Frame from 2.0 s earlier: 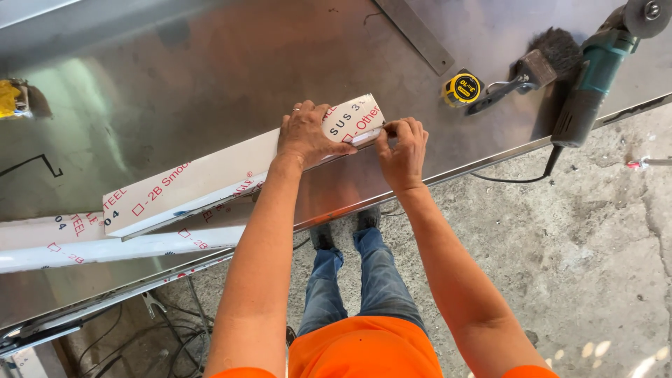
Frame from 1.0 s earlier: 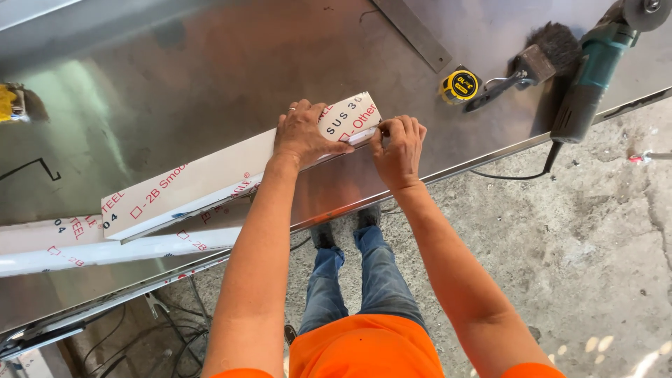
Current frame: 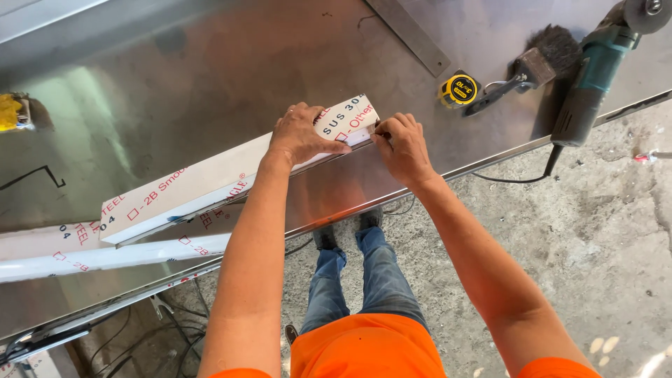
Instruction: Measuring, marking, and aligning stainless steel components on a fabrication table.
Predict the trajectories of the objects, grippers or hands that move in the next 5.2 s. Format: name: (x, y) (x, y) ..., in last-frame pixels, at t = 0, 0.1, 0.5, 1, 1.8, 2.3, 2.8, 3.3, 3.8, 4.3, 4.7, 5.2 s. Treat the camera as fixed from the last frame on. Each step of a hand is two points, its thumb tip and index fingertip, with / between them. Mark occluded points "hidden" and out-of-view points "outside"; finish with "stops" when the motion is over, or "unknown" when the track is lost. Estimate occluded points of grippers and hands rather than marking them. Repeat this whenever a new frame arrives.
short film-covered steel channel: (239, 171) (241, 172) (242, 173) (243, 175) (244, 175) (232, 188) (230, 195) stops
left hand: (349, 155)/(325, 116) (350, 155)/(324, 114) (350, 159)/(326, 119) (348, 163)/(327, 116) (348, 164)/(327, 117) (346, 162)/(330, 128) (344, 163)/(332, 137) stops
right hand: (375, 135)/(380, 134) (374, 137)/(379, 134) (381, 118)/(381, 122) (382, 94)/(379, 86) (371, 48)/(376, 46) (394, 117)/(390, 111) (385, 131)/(383, 128) (395, 129)/(386, 129) (386, 119)/(392, 115) (387, 124)/(394, 121) (385, 119)/(383, 118) (392, 133)/(390, 134)

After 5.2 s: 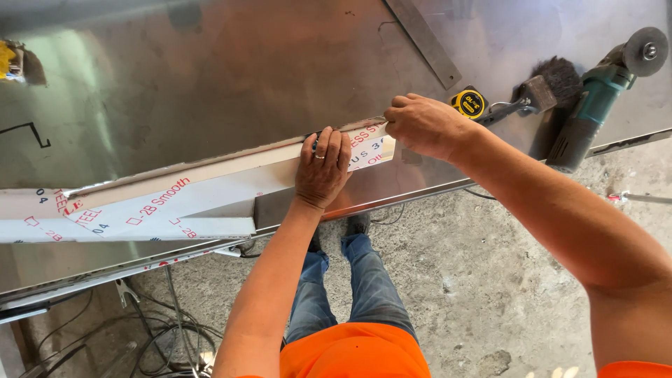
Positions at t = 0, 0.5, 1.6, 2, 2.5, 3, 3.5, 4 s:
short film-covered steel channel: (229, 178) (227, 179) (225, 184) (227, 184) (227, 180) (242, 183) (260, 186) (260, 197)
small notched metal plate: (412, 156) (412, 156) (412, 156) (412, 156) (412, 156) (412, 156) (412, 156) (413, 181)
left hand: (349, 157)/(345, 133) (348, 156)/(346, 134) (344, 149)/(345, 134) (344, 149)/(345, 133) (344, 151)/(346, 132) (358, 174)/(348, 121) (380, 171)/(349, 149) (386, 174)/(352, 159)
right hand: (402, 137)/(399, 138) (398, 137)/(398, 132) (400, 135)/(397, 131) (409, 134)/(394, 131) (392, 127)/(401, 125) (393, 157)/(396, 149) (403, 150)/(434, 138) (417, 173)/(407, 170)

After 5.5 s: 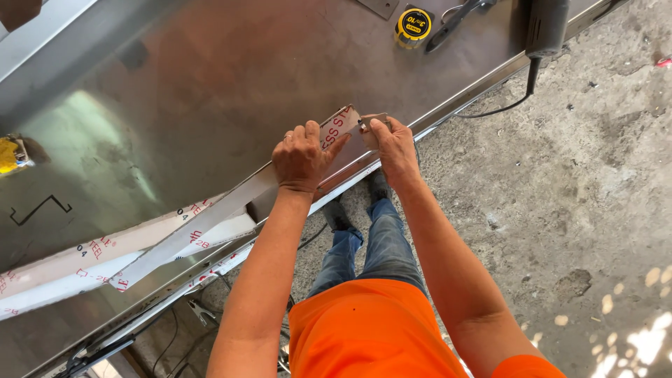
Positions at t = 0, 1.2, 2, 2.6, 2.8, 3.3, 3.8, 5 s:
short film-covered steel channel: (236, 200) (233, 203) (229, 207) (218, 183) (194, 156) (263, 136) (245, 83) (243, 63)
long film-covered steel channel: (79, 267) (79, 267) (79, 267) (79, 267) (79, 267) (79, 267) (50, 276) (30, 270)
small notched metal plate: (374, 126) (388, 85) stops
left hand: (349, 135)/(313, 139) (348, 136)/(314, 137) (348, 138)/(314, 134) (334, 140)/(306, 128) (314, 58)/(269, 41) (156, 6)/(192, 46) (198, 206)/(187, 198) (214, 213)/(177, 171)
right hand: (374, 120)/(363, 120) (355, 127)/(363, 122) (363, 117)/(363, 121) (429, 150)/(437, 127) (427, 167)/(430, 178) (288, 192)/(297, 169) (254, 106)/(278, 101) (262, 127)/(273, 80)

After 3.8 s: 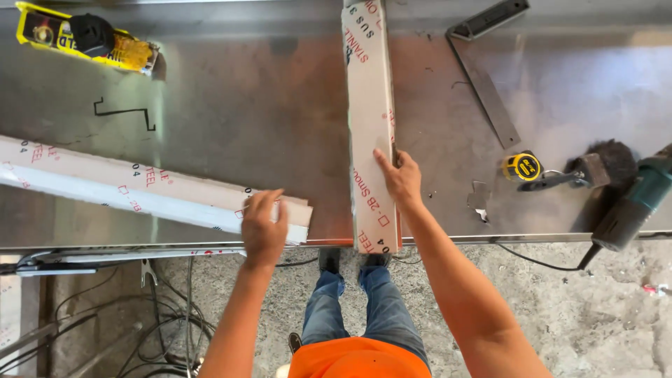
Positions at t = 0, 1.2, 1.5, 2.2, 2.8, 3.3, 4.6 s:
short film-covered steel channel: (371, 126) (353, 114) (357, 109) (359, 115) (356, 147) stops
long film-covered steel channel: (121, 186) (64, 159) (95, 129) (124, 125) (93, 128) stops
yellow and black tape measure: (524, 167) (524, 167) (524, 167) (524, 167) (517, 161) (410, 305) (340, 331)
left hand: (284, 202)/(279, 190) (272, 208)/(267, 156) (278, 166)/(261, 122) (322, 138)/(299, 109) (313, 255)/(294, 244) (401, 285)/(399, 286) (282, 224)/(267, 191)
right hand: (377, 152)/(388, 156) (364, 167)/(398, 139) (360, 166)/(396, 136) (343, 163)/(388, 134) (508, 156)/(519, 142) (395, 303)/(401, 274) (344, 315)/(337, 323)

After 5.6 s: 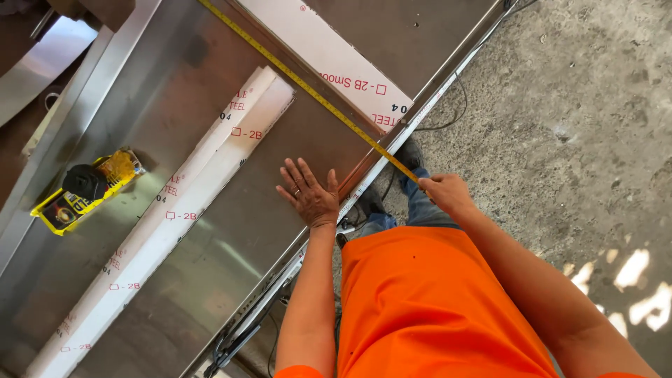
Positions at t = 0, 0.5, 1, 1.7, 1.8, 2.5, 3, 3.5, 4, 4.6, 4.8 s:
left hand: (331, 170)/(299, 159) (331, 171)/(299, 159) (331, 171)/(299, 160) (331, 172)/(298, 161) (330, 172)/(297, 161) (285, 124)/(237, 85) (281, 122)/(241, 90) stops

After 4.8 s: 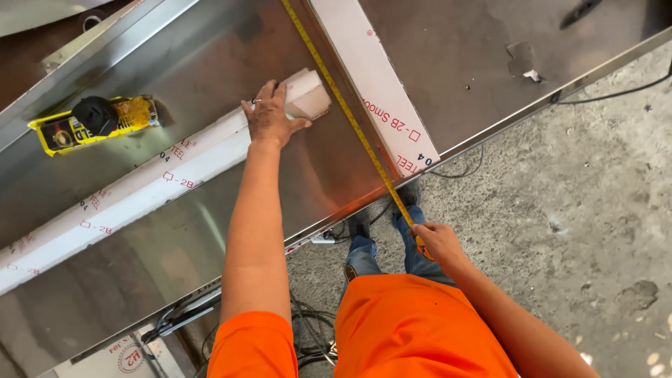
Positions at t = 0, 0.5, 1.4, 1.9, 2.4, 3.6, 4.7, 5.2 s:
yellow and black tape measure: (423, 246) (420, 247) (417, 249) (416, 250) (415, 250) (416, 250) (394, 208) (392, 204)
right hand: (416, 226)/(414, 236) (411, 228)/(409, 239) (410, 232)/(407, 240) (410, 233)/(407, 240) (409, 233)/(405, 242) (411, 234)/(407, 243) (389, 188)/(388, 195) (388, 186)/(386, 190)

